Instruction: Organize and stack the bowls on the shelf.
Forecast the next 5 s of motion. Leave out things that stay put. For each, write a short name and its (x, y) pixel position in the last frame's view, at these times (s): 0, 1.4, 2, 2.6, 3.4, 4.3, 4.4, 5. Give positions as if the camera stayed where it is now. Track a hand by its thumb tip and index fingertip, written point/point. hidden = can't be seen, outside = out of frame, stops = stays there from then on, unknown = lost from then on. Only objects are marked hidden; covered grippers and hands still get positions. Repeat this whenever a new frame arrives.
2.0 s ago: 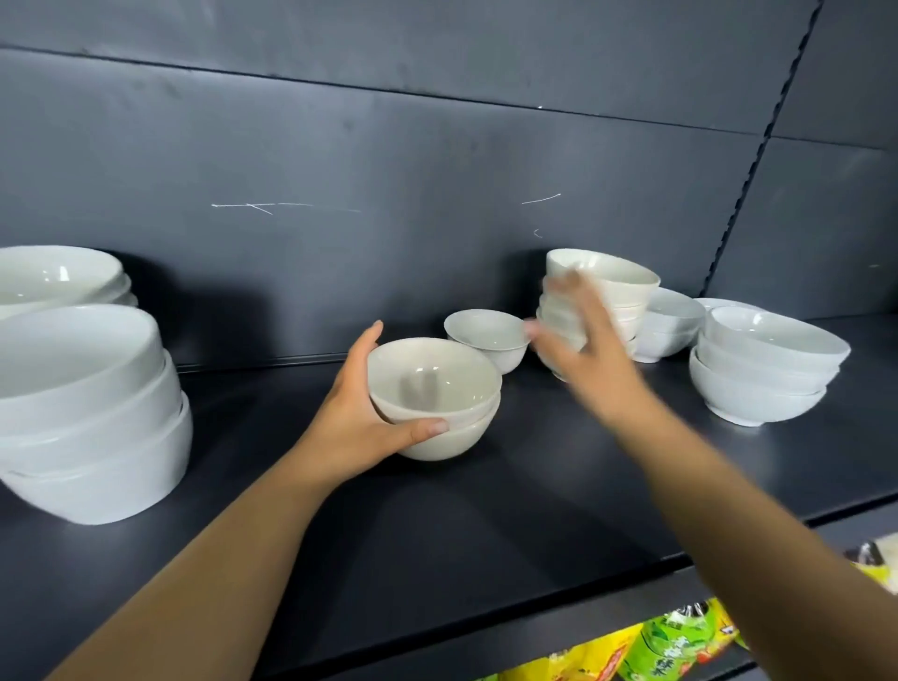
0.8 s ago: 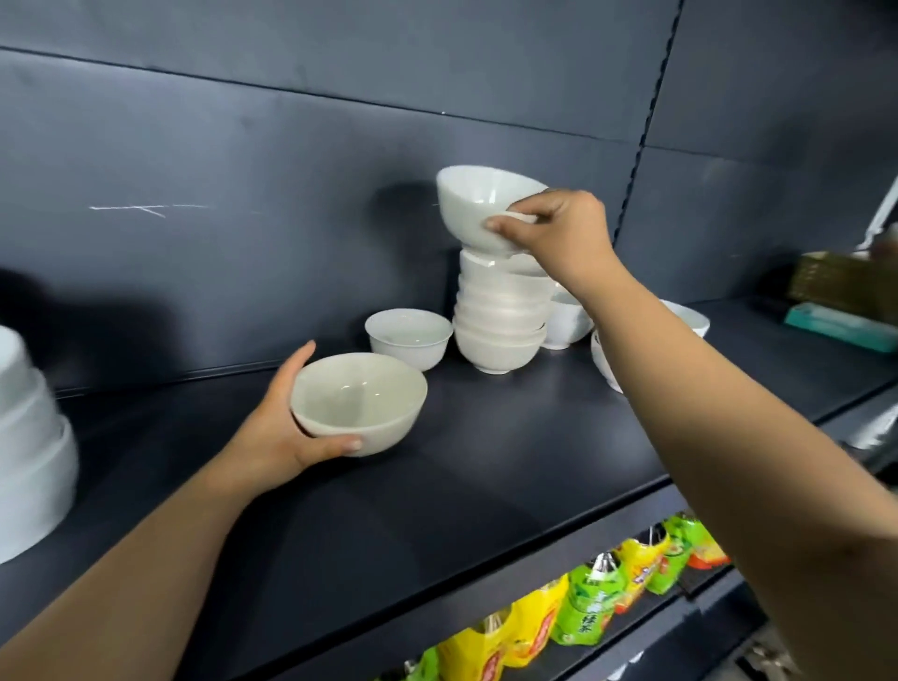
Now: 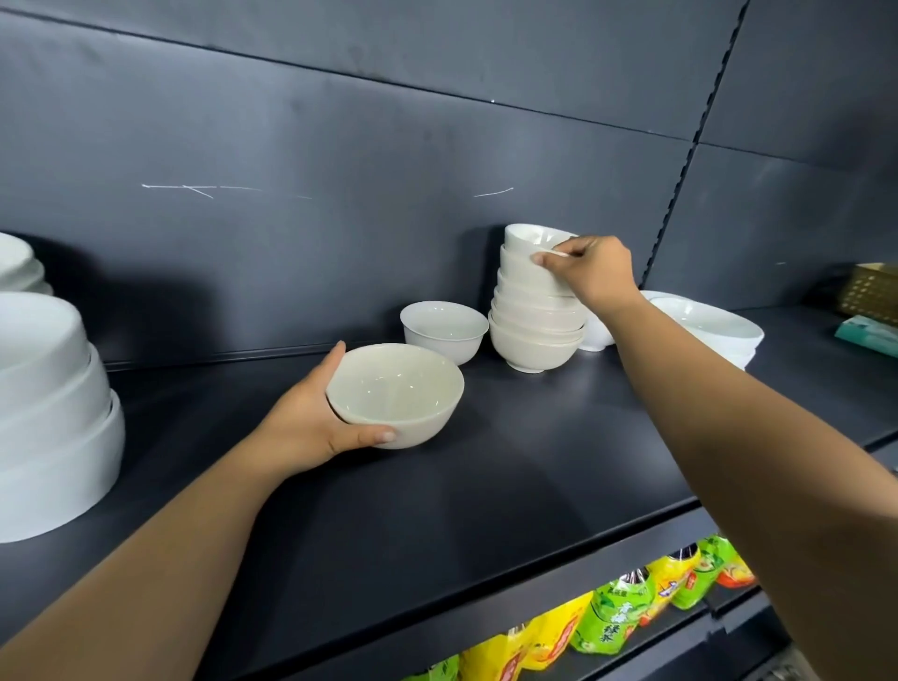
cream ceramic bowl: (397, 393) outside outside outside outside outside outside outside
left hand: (400, 433)/(346, 334) outside outside outside outside outside outside outside
right hand: (535, 252)/(550, 265) (39, 203)/(36, 142) outside outside outside outside outside unknown

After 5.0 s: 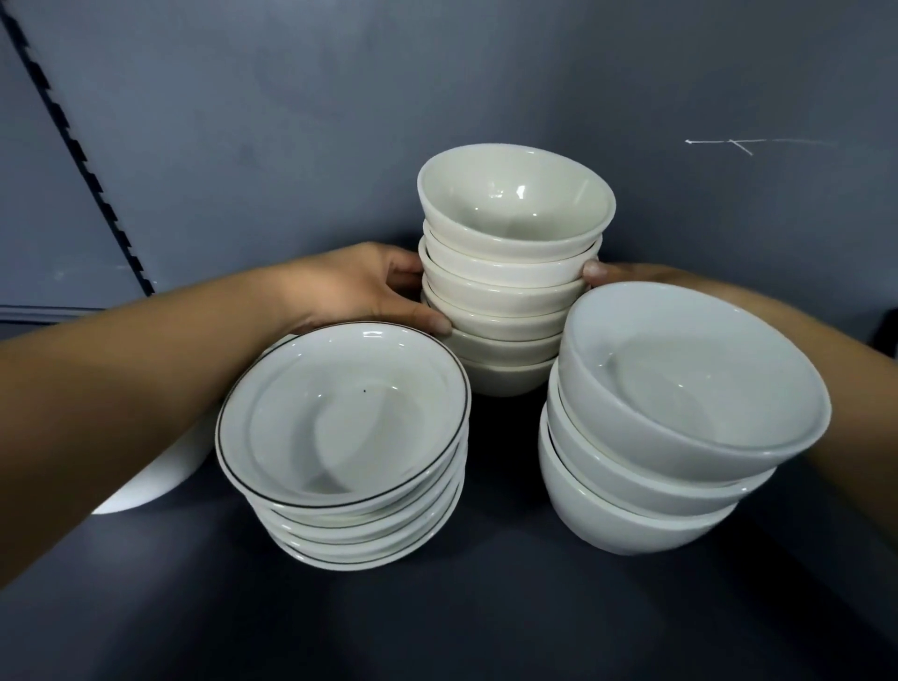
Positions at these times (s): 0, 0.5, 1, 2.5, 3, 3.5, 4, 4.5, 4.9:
stack of three deep white bowls: (673, 416) (673, 416) (658, 438) (698, 321) (686, 319) stops
stack of dark-rimmed shallow bowls: (348, 441) (348, 441) (348, 441) (348, 441) (365, 433) (407, 461) (885, 492) (874, 362) (897, 358)
left hand: (450, 330)/(469, 294) (404, 262)/(408, 258) (782, 616)/(641, 404) (696, 624)/(641, 565) (264, 609)/(256, 526) (354, 558)/(353, 408) outside/(792, 408) outside/(881, 326) outside

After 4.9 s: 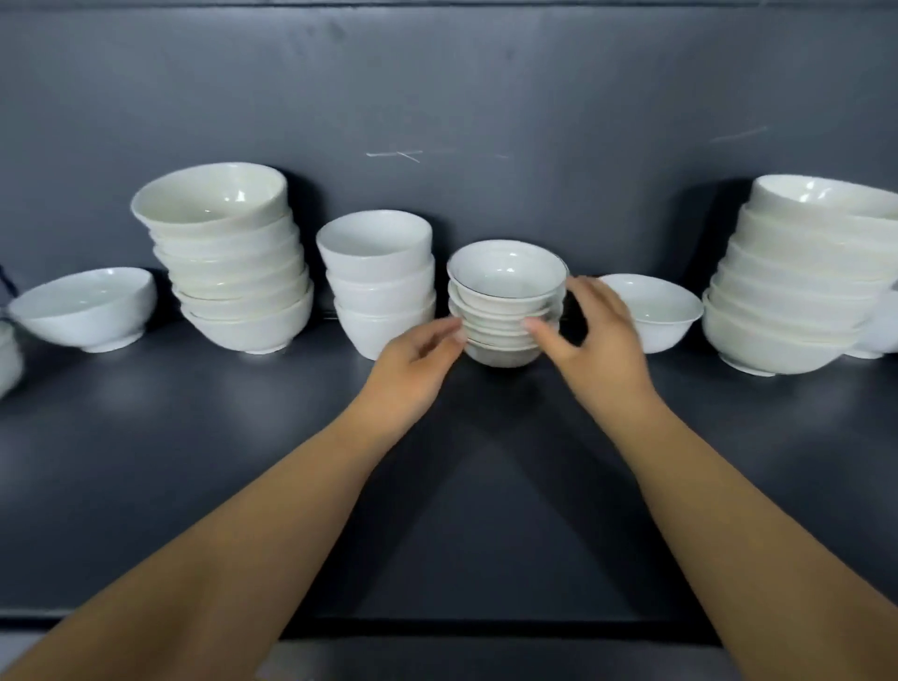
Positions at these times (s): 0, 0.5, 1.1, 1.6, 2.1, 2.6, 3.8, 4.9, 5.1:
pair of small white bowls: (7, 359) (7, 359) outside outside outside (97, 353) (628, 250) (642, 262) (639, 279)
white footed bowl: (87, 309) (87, 309) (108, 303) (109, 326) (146, 376) (323, 393) (816, 409) (897, 414) (897, 414)
left hand: (462, 324)/(478, 314) outside outside outside outside outside/(51, 317) (703, 274)/(560, 207) (700, 288)/(596, 230) (695, 293)/(593, 241)
right hand: (523, 318)/(555, 275) (30, 399)/(72, 376) (39, 322)/(132, 288) (51, 349)/(122, 305) (118, 365)/(154, 350) (336, 395)/(356, 383) outside/(891, 396) (867, 439)/outside (863, 441)/outside

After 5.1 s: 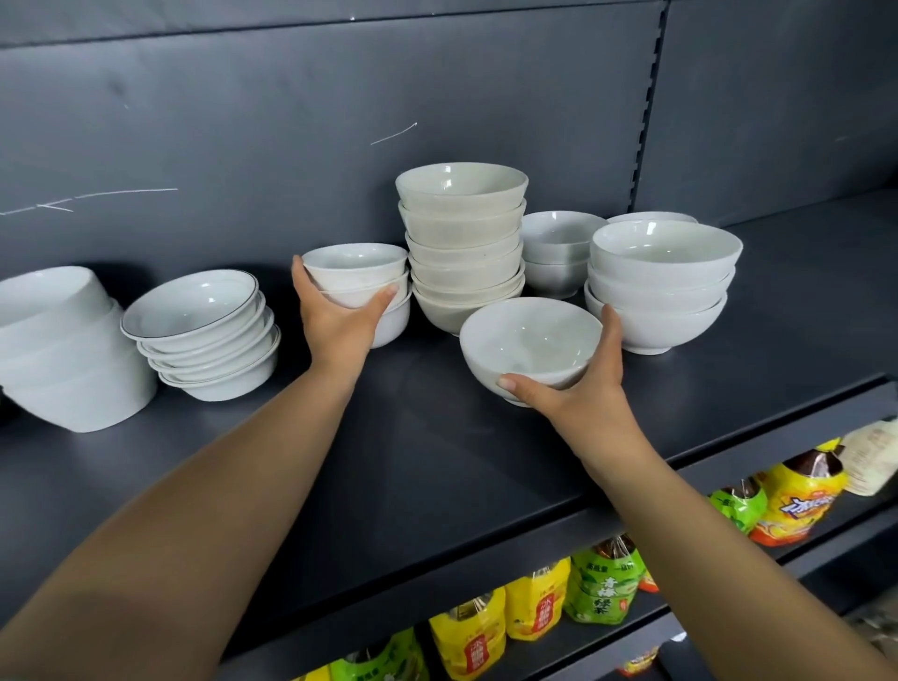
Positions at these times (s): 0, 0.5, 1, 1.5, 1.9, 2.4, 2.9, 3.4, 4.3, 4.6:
white footed bowl: (532, 348) (534, 348) (531, 348) (529, 349) (529, 352) (552, 349) (550, 354) (508, 375) (223, 462) (526, 260)
stack of three wide white bowls: (661, 284) (661, 284) (661, 284) (661, 284) (661, 284) (661, 284) (651, 296) (635, 317) (415, 380) (415, 380)
left hand: (391, 282)/(294, 253) (384, 304)/(289, 250) (378, 299)/(305, 272) (363, 291)/(304, 259) (399, 307)/(344, 247) (579, 375)/(459, 291) (567, 390)/(459, 311) (525, 402)/(400, 318) (297, 529)/outside (561, 399)/(211, 115)
right hand: (496, 381)/(594, 296) (501, 378)/(579, 310) (499, 383)/(571, 311) (504, 382)/(582, 313) (517, 388)/(567, 314) (695, 299)/(738, 236) (665, 322)/(670, 264) (654, 347)/(650, 282) (460, 384)/(501, 269) (635, 311)/(531, 183)

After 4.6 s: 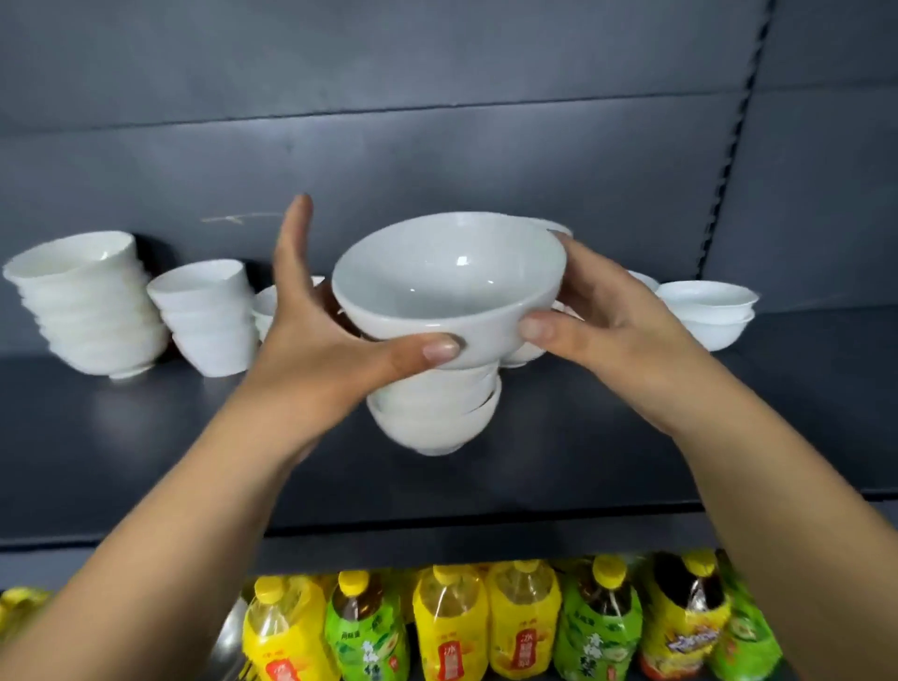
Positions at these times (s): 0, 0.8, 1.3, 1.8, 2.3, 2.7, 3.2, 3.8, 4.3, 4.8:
white footed bowl: (449, 286) (708, 191) (632, 258) (627, 268) stops
stack of three wide white bowls: (435, 404) (435, 404) (435, 404) (435, 404) (435, 404) (435, 404) (435, 404) (435, 404) (433, 381) (605, 379)
pair of small white bowls: (706, 313) (706, 313) (706, 313) (706, 313) (711, 310) (716, 310) (773, 324) (339, 239) (263, 318) (350, 323)
left hand: (452, 375)/(309, 185) (743, 233)/(637, 173) (656, 285)/(588, 245) (649, 290)/(567, 266) (697, 312)/(655, 295) (751, 336)/(674, 312) (810, 369)/(714, 307) (422, 278)/(310, 193) (320, 341)/(232, 278) (392, 352)/(320, 285)
right hand: (511, 329)/(490, 242) (732, 236)/(705, 184) (654, 283)/(629, 259) (654, 284)/(636, 275) (710, 312)/(704, 280) (707, 321)/(705, 291) (819, 335)/(764, 290) (403, 252)/(462, 168) (420, 433)/(463, 345) (587, 427)/(637, 356)

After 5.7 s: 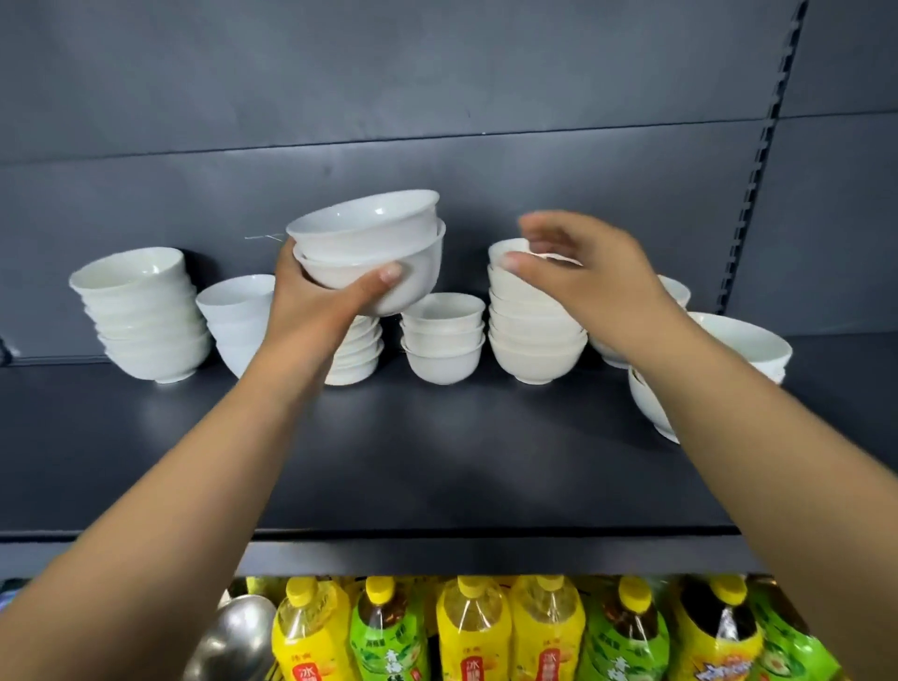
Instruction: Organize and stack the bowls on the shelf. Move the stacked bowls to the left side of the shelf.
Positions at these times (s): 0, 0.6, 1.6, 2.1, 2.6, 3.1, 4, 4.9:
stack of three wide white bowls: (723, 368) (723, 368) (723, 368) (723, 368) (723, 368) (723, 368) (723, 368) (722, 387)
pair of small white bowls: (369, 251) (418, 247) (433, 291) (430, 290) (434, 290) (432, 290) (440, 289) (440, 289)
left hand: (409, 266)/(349, 230) (455, 270)/(392, 242) (455, 299)/(417, 278) (446, 305)/(415, 276) (453, 322)/(420, 284) (446, 313)/(407, 288) (538, 340)/(556, 362) (665, 355)/(651, 345)
right hand: (495, 252)/(507, 212) (441, 247)/(450, 249) (462, 305)/(444, 293) (453, 298)/(446, 294) (461, 295)/(453, 293) (445, 306)/(447, 304) (737, 339)/(726, 344) (761, 382)/(738, 339)

